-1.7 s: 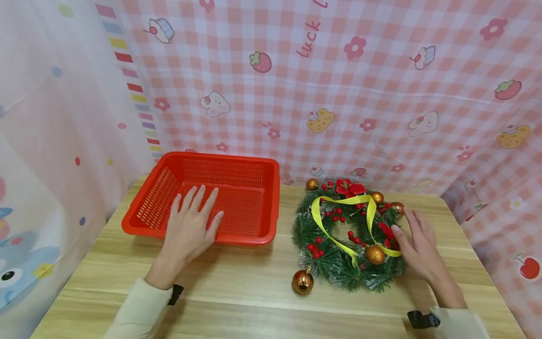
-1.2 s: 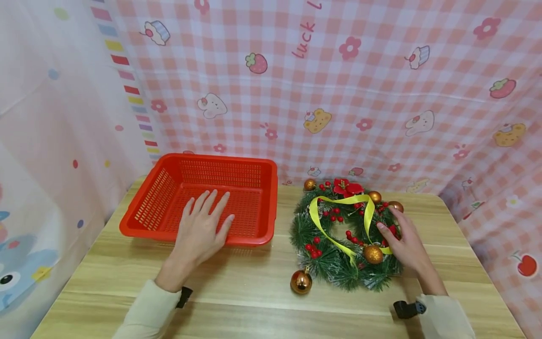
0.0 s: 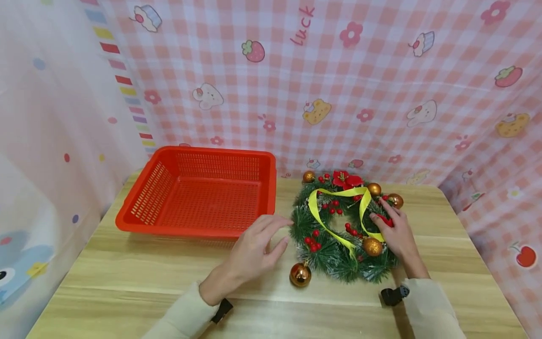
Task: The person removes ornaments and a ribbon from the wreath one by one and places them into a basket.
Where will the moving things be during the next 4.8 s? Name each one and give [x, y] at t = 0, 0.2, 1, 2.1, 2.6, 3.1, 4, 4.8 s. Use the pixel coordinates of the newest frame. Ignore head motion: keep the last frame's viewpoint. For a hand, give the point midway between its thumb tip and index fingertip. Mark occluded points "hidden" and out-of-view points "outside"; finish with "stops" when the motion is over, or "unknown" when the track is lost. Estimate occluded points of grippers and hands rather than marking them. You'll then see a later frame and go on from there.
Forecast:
left hand: [289, 229] [301, 243] [301, 253] [301, 249] [301, 246] [300, 246] [311, 237] [321, 246]

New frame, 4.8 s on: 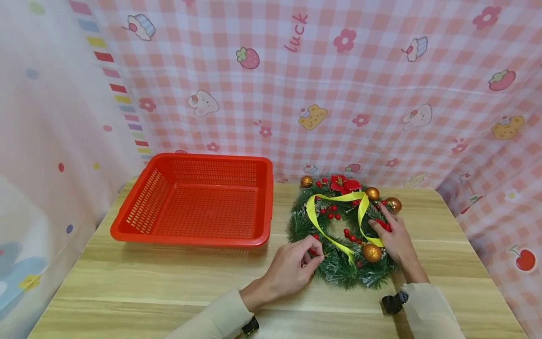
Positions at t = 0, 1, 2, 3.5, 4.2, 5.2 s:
shiny gold ball ornament: hidden [280, 252] [212, 222] [206, 221] [231, 217] [231, 217]
left hand: [319, 252] [292, 220] [231, 191] [216, 196] [218, 193] [321, 222]

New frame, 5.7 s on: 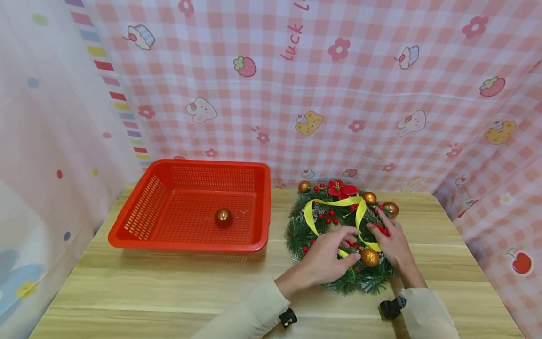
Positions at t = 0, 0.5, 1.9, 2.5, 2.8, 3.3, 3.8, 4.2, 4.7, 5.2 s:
glittery gold ball ornament: [369, 256] [369, 257] [341, 231] [334, 228] [335, 230] [339, 231] [337, 230] [335, 229] [324, 227] [310, 222]
left hand: [356, 240] [370, 247] [346, 225] [339, 224] [341, 227] [342, 226] [340, 225] [338, 224] [329, 223] [315, 216]

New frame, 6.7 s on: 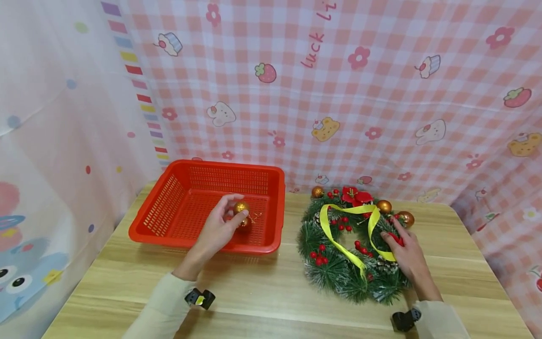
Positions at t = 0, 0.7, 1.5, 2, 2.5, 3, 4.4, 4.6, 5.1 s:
glittery gold ball ornament: [241, 208] [223, 204] [231, 214] stops
left hand: [247, 204] [230, 198] [222, 197] [239, 199] [281, 214] [286, 219] stops

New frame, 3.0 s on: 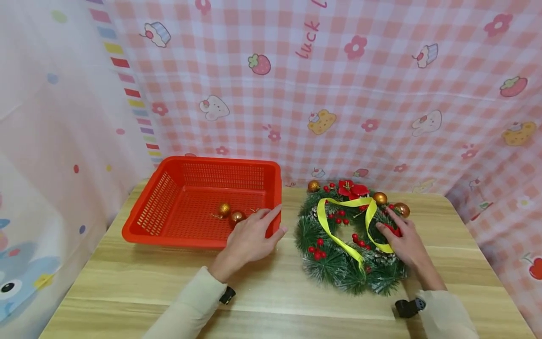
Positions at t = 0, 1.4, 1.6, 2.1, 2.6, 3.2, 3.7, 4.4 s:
right hand: [377, 212] [314, 222] [314, 226] [316, 240] [323, 257] [357, 239] [378, 237] [378, 225]

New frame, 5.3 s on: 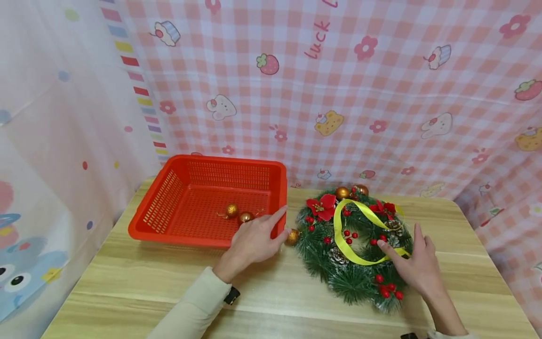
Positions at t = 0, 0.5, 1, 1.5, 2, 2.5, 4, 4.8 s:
left hand: [287, 216] [287, 216] [287, 216] [287, 216] [287, 216] [286, 217] [288, 218] [315, 245]
right hand: [393, 228] [375, 232] [372, 230] [374, 229] [379, 227] [381, 221] [378, 227] [379, 226]

